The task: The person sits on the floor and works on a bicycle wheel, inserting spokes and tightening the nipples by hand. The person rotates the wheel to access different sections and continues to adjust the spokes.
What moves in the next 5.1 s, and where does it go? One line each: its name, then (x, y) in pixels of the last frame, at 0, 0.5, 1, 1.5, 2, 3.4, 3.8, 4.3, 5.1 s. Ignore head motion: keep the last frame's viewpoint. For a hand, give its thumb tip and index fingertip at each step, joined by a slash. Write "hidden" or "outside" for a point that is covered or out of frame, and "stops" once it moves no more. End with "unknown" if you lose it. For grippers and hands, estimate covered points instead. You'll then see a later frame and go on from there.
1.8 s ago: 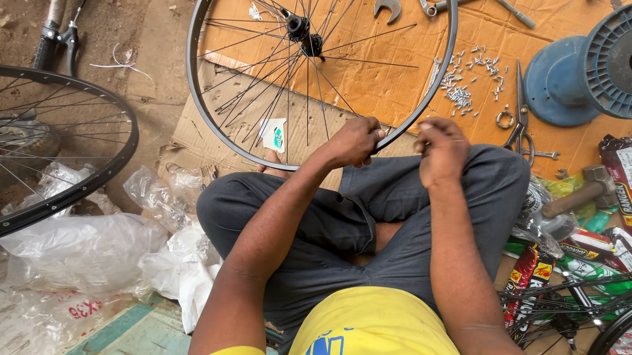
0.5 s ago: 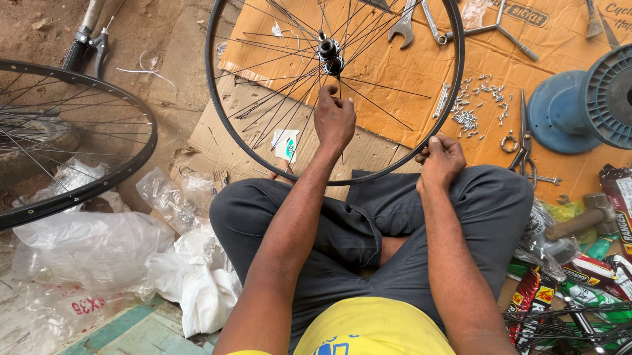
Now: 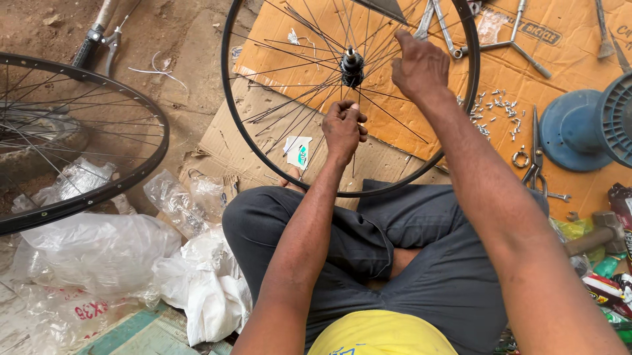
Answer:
black spoked bicycle wheel: (352, 69) (352, 68) (356, 71) (360, 87) (357, 90) (359, 89) (358, 88) (365, 83) (362, 81)
left hand: (356, 104)/(355, 102) (364, 107)/(361, 109) (364, 104)/(360, 107) outside unknown
right hand: (397, 57)/(400, 40) (370, 83)/(364, 97) (371, 138)/(377, 158) (360, 168)/(372, 179) (359, 167)/(371, 180) (365, 170)/(377, 181) (364, 171)/(379, 183) (370, 163)/(384, 174) (373, 163)/(387, 173)

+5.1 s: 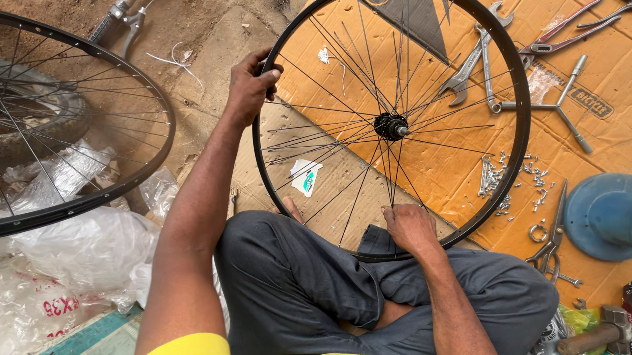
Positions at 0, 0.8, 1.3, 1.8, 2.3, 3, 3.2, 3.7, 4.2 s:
black spoked bicycle wheel: (391, 125) (393, 123) (400, 123) (397, 122) (403, 136) (401, 133) (402, 135) (407, 140) (407, 136)
left hand: (275, 79)/(271, 55) (270, 114)/(262, 98) (316, 162)/(315, 156) (409, 184)/(410, 179) (408, 189)/(416, 192) (417, 163)/(416, 159) (413, 157)/(416, 164) (432, 192)/(431, 196) (424, 246)/(415, 245)
right hand: (384, 209)/(396, 222) (391, 204)/(406, 218) (397, 207)/(410, 220) (422, 221)/(430, 218) (524, 233)/(532, 225) (493, 219)/(498, 225) (498, 224)/(502, 231) (508, 228)/(510, 230) (535, 234)/(555, 227)

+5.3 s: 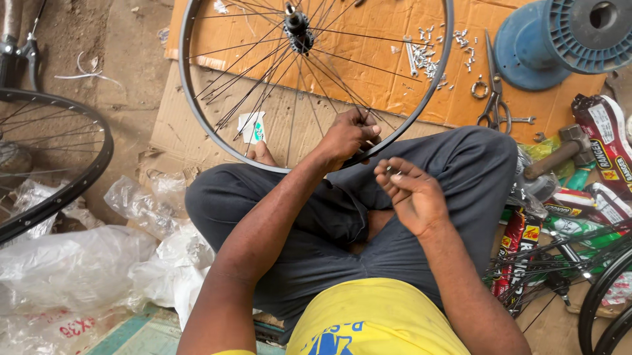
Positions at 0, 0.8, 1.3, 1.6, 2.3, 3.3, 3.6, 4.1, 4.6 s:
black spoked bicycle wheel: (309, 38) (307, 40) (306, 42) (304, 45) (313, 47) (324, 37) (323, 36) (316, 49) (313, 64)
small silver spoke nipple: (391, 170) (403, 148) (383, 157) (382, 154) hidden hidden hidden hidden hidden
left hand: (380, 125)/(373, 128) (378, 120)/(372, 124) (376, 122)/(369, 125) (374, 122)/(368, 124) (378, 120)/(370, 125) (368, 124)/(367, 127) (365, 126)/(365, 127) (367, 126)/(366, 126) (363, 119)/(363, 118)
right hand: (397, 173)/(392, 161) (406, 151)/(402, 143) (388, 158)/(385, 153) (388, 151)/(389, 147) (356, 135)/(360, 133) (370, 122)/(371, 114) (362, 125)/(365, 123) (362, 132)/(368, 130) (358, 158)/(369, 157)

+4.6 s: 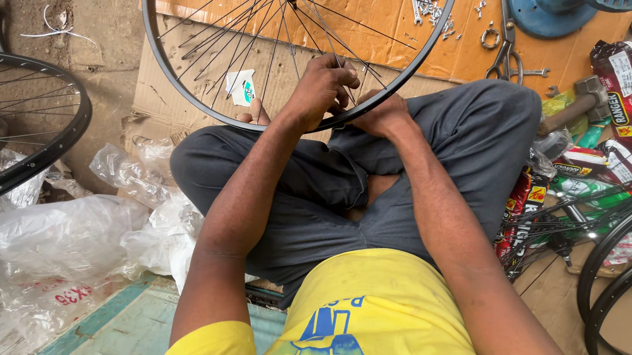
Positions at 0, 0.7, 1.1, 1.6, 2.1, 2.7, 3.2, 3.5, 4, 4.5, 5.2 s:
black spoked bicycle wheel: (296, 8) outside outside outside outside outside outside outside stops
left hand: (353, 73)/(352, 73) (350, 85)/(342, 89) (351, 84)/(342, 90) (360, 84)/(352, 83) (363, 85)/(357, 91) (368, 84)/(360, 86) (367, 73)/(360, 80) (368, 75)/(360, 81) stops
right hand: (350, 120)/(362, 119) (349, 75)/(347, 63) (332, 80)/(324, 62) (322, 76)/(319, 64) (306, 73)/(302, 66) (324, 95)/(323, 92) (394, 112)/(394, 102) (381, 114)/(380, 106) (377, 112)/(389, 93) (368, 113)/(382, 91) (371, 110)/(381, 102)

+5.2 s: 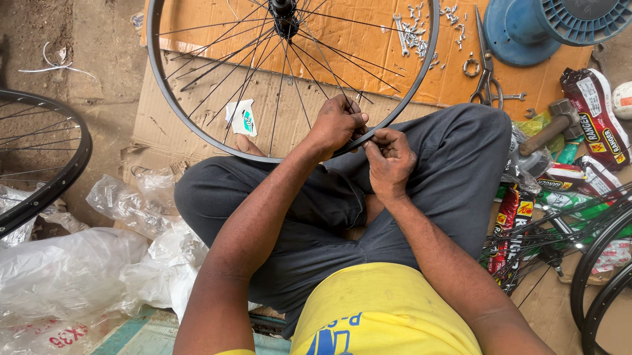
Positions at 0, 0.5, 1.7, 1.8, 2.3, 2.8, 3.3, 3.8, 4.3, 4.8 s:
black spoked bicycle wheel: (290, 28) (292, 24) (296, 20) (294, 17) (299, 20) (299, 19) (297, 20) stops
left hand: (366, 112)/(357, 114) (365, 113)/(353, 113) (372, 126)/(361, 132) (373, 128)/(366, 129) (369, 129)/(364, 129) (373, 123)/(361, 128) (372, 127)/(365, 129) (361, 125)/(359, 122) (368, 124)/(361, 129) (370, 115)/(359, 118)

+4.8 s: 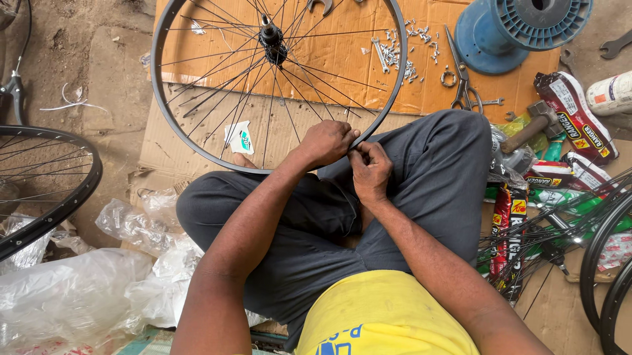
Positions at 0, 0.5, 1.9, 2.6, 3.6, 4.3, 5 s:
black spoked bicycle wheel: (278, 53) (279, 54) (280, 50) (280, 52) (287, 54) (267, 45) (265, 45)
left hand: (353, 133)/(344, 138) (358, 132)/(347, 142) (357, 137)/(352, 142) (350, 142)/(345, 146) (336, 130)/(334, 139) (341, 111)/(333, 114) (344, 114)/(335, 111)
right hand: (351, 150)/(354, 150) (353, 150)/(356, 152) (355, 151)/(358, 151) (402, 108)/(402, 101) (395, 116)/(394, 110) (361, 129)/(363, 122) (356, 129)/(360, 123)

